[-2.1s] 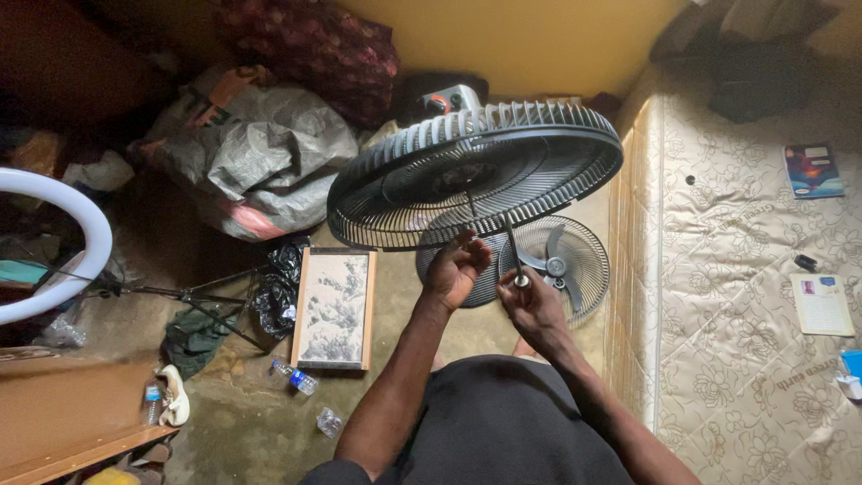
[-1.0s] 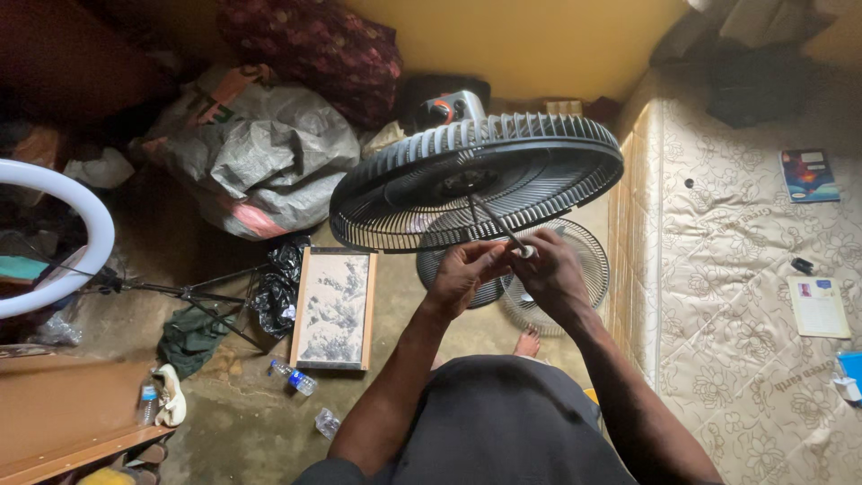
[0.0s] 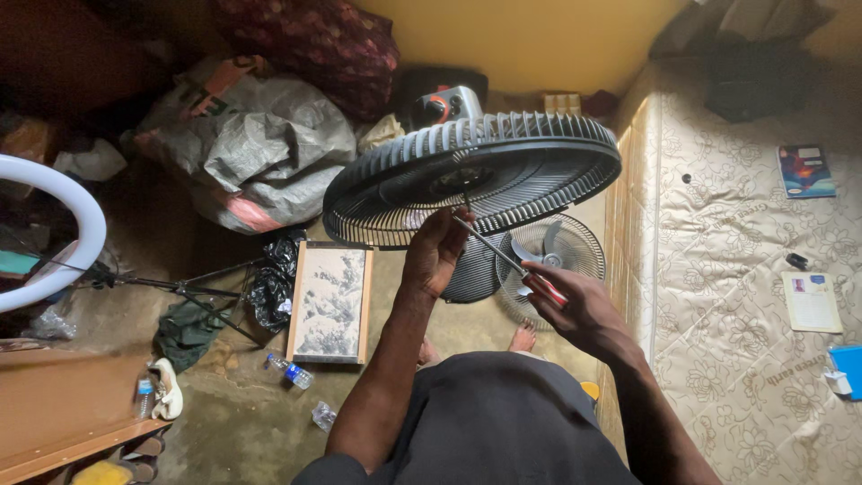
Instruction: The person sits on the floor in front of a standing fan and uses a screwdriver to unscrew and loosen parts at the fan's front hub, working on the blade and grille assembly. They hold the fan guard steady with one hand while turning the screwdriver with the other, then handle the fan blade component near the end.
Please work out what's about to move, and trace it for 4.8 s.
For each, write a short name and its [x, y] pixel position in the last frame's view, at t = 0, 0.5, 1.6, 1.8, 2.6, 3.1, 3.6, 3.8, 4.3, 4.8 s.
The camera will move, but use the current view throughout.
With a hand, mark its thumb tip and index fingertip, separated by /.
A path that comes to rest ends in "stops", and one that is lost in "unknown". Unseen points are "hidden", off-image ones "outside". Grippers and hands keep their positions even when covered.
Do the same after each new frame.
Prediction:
red-handled screwdriver: [525, 273] [525, 272] [504, 285] [503, 294] [495, 249] [485, 250] [478, 245] [479, 242] [472, 233] [491, 222]
left hand: [443, 217]/[450, 213] [446, 219]/[450, 214] [454, 222]/[461, 221] [441, 216]/[453, 218] [462, 202]/[463, 211] [455, 209]/[465, 224] [466, 207]/[467, 221] [468, 203]/[473, 218] [479, 206]/[483, 219] [495, 201]/[493, 209]
right hand: [530, 298]/[522, 262] [534, 296]/[521, 263] [509, 311]/[511, 278] [506, 318]/[511, 289] [497, 269]/[502, 245] [486, 265]/[492, 242] [482, 257]/[480, 242] [493, 249]/[483, 255] [472, 256]/[477, 251] [491, 249]/[508, 246]

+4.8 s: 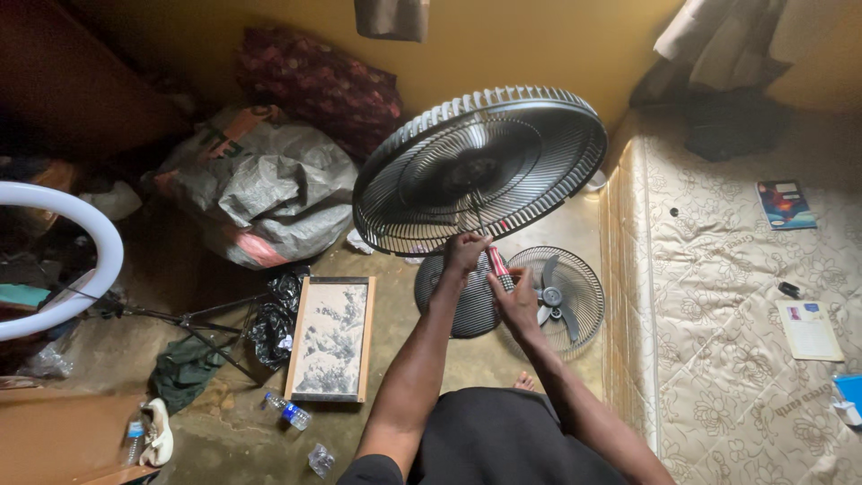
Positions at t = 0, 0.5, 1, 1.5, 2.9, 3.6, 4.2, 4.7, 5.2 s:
red-handled screwdriver: [490, 249] [493, 247] [495, 248] [501, 248] [496, 247] [501, 246] [496, 247] [491, 262] [508, 318]
left hand: [494, 229]/[492, 237] [498, 231]/[502, 248] [492, 238]/[497, 248] [501, 240]/[504, 244] [498, 229]/[499, 245] [502, 234]/[503, 246] [496, 237]/[504, 245] [496, 245]/[494, 260] [447, 263]/[450, 257]
right hand: [491, 274]/[507, 272] [510, 269]/[501, 275] [504, 264]/[493, 266] [500, 273]/[519, 257] [516, 264]/[518, 256] [513, 265]/[521, 263] [495, 267]/[505, 263] [500, 273]/[493, 276] [494, 334]/[508, 334]

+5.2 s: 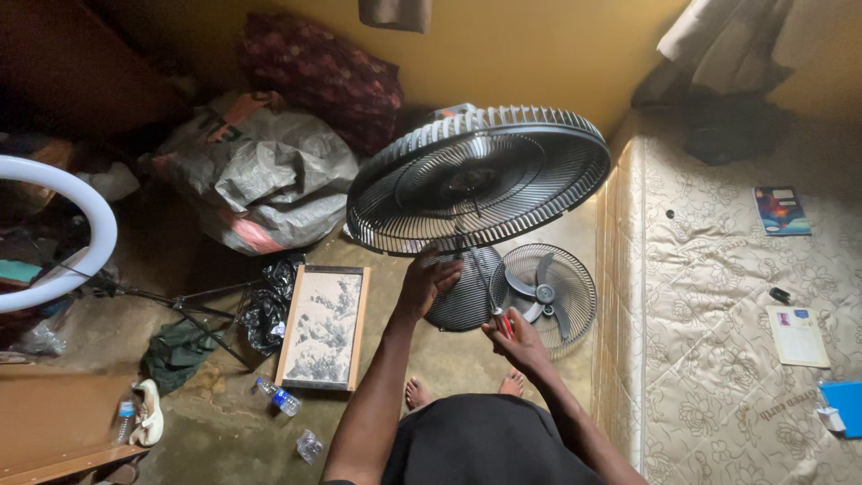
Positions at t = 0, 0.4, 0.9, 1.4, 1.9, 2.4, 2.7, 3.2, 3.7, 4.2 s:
red-handled screwdriver: [497, 311] [495, 309] [503, 312] [489, 314] [495, 313] [491, 317] [490, 321] [483, 303] [472, 269] [465, 257]
left hand: [439, 254]/[443, 248] [448, 281]/[450, 296] [434, 274]/[438, 284] [434, 266]/[437, 260] [434, 253]/[440, 248] [436, 254]/[441, 249] [438, 256]/[439, 238] [445, 231]/[450, 223] [436, 232]/[443, 231] [431, 237]/[439, 236]
right hand: [482, 326]/[496, 326] [481, 323]/[492, 323] [492, 325]/[502, 324] [489, 337]/[487, 308] [498, 337]/[492, 304] [492, 333]/[481, 326] [491, 331]/[489, 330] [479, 318]/[487, 314] [464, 277]/[473, 273] [460, 265]/[468, 263]

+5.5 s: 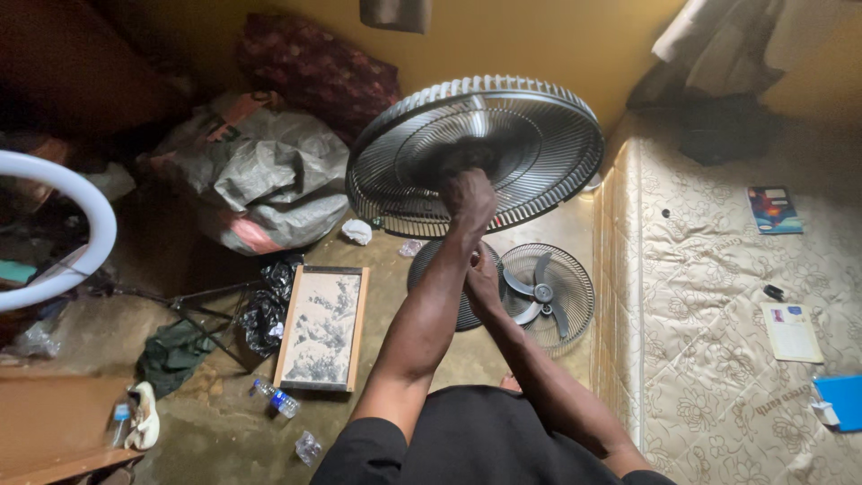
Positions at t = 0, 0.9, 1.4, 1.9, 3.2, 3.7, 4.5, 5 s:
left hand: [486, 183]/[480, 185] [486, 200]/[480, 199] [486, 198]/[479, 200] [485, 202]/[480, 203] [493, 212]/[487, 208] stops
right hand: [456, 254]/[463, 240] [460, 249]/[452, 253] [454, 257]/[442, 255] [463, 252]/[453, 253] [453, 272]/[450, 264] [463, 264]/[455, 263] [446, 284]/[448, 276] [468, 263]/[464, 260]

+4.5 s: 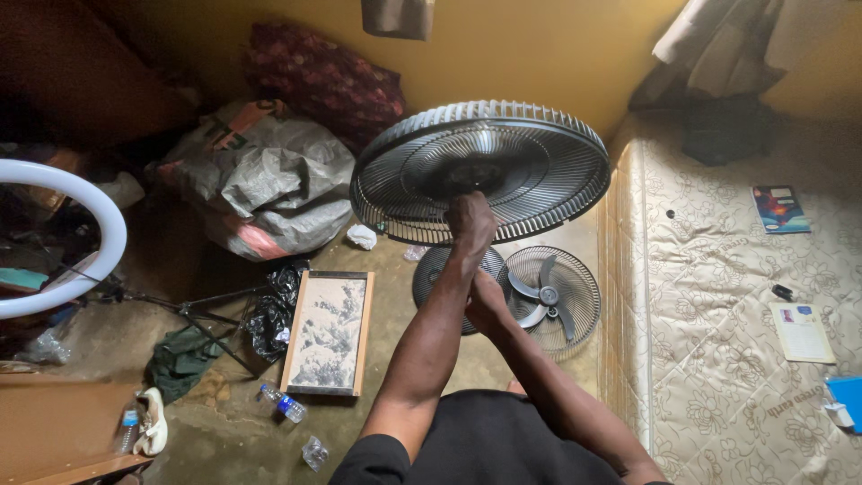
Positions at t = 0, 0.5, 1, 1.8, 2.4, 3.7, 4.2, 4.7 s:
red-handled screwdriver: hidden hidden hidden [461, 253] [458, 238] stops
left hand: [491, 210]/[483, 209] [496, 211]/[485, 211] [489, 199]/[484, 209] [461, 221]/[464, 224] [451, 222]/[458, 217] [448, 224]/[461, 226] [451, 221]/[460, 221] [453, 216]/[461, 225]
right hand: [451, 286]/[453, 279] [472, 265]/[468, 263] [464, 269]/[452, 264] [455, 264]/[464, 267] [472, 251]/[453, 256] [465, 254]/[449, 263] [454, 255]/[449, 263] [458, 247]/[449, 255]

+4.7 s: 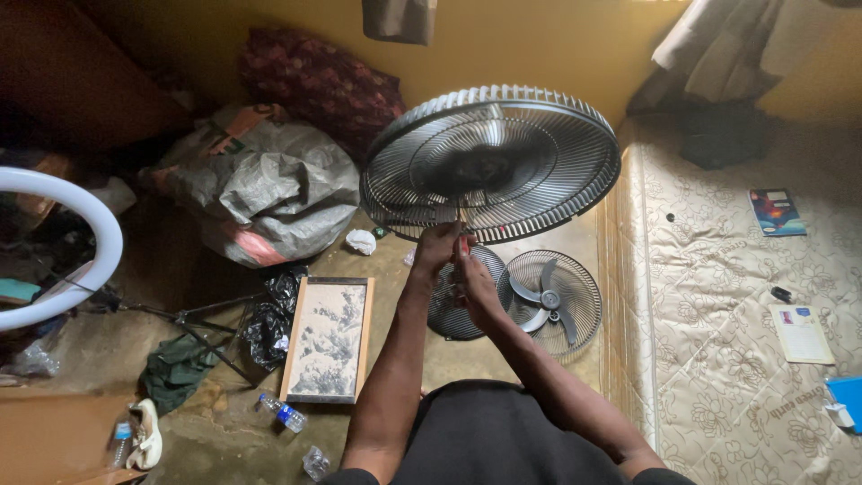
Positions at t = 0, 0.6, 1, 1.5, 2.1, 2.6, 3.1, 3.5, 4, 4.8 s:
red-handled screwdriver: [463, 242] [466, 241] [465, 233] [464, 237] [489, 323] [519, 386] [576, 391] [568, 397] [571, 377] [571, 377]
dark plastic fan blade: [550, 299] [550, 299] [550, 299] [550, 299] [550, 299] [550, 299] [550, 299] [550, 299] [551, 302] [544, 340]
left hand: [460, 222]/[468, 230] [458, 225]/[466, 231] [454, 228]/[461, 218] [455, 231]/[462, 226] [480, 322]/[479, 325] [511, 400]/[507, 390] [532, 347]/[527, 344] [538, 332]/[535, 325] [526, 299]/[537, 286] [509, 345]/[522, 332]
right hand: [467, 253]/[458, 262] [463, 244]/[455, 260] [464, 232]/[455, 244] [465, 239]/[453, 244] [486, 343]/[478, 339] [507, 400]/[516, 394] [565, 400]/[576, 400] [567, 399]/[572, 403] [561, 326]/[569, 314] [539, 362]/[555, 349]

